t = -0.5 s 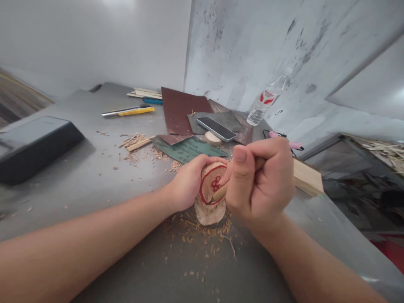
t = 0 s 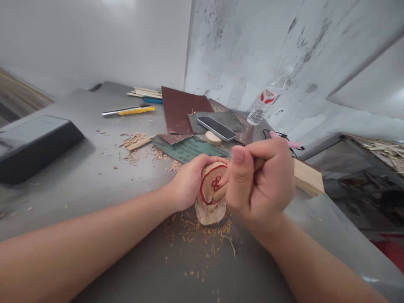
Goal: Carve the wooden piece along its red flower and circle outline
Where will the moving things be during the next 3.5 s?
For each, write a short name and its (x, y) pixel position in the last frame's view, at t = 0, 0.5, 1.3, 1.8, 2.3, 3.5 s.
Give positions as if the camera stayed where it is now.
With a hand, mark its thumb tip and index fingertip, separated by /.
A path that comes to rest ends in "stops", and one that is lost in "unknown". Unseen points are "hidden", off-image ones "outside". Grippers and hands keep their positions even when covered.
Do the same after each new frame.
wooden-handled carving knife: (221, 193) (212, 202) (220, 192) (220, 191) (221, 190) (209, 199)
left hand: (214, 156)/(227, 164) (214, 157)/(217, 171) (212, 157)/(227, 163) (212, 157)/(228, 164) (211, 157)/(227, 165) (210, 157)/(213, 169)
right hand: (234, 150)/(237, 167) (214, 156)/(223, 170) (234, 150)/(237, 167) (239, 145)/(240, 163) (239, 145)/(240, 164) (211, 158)/(219, 168)

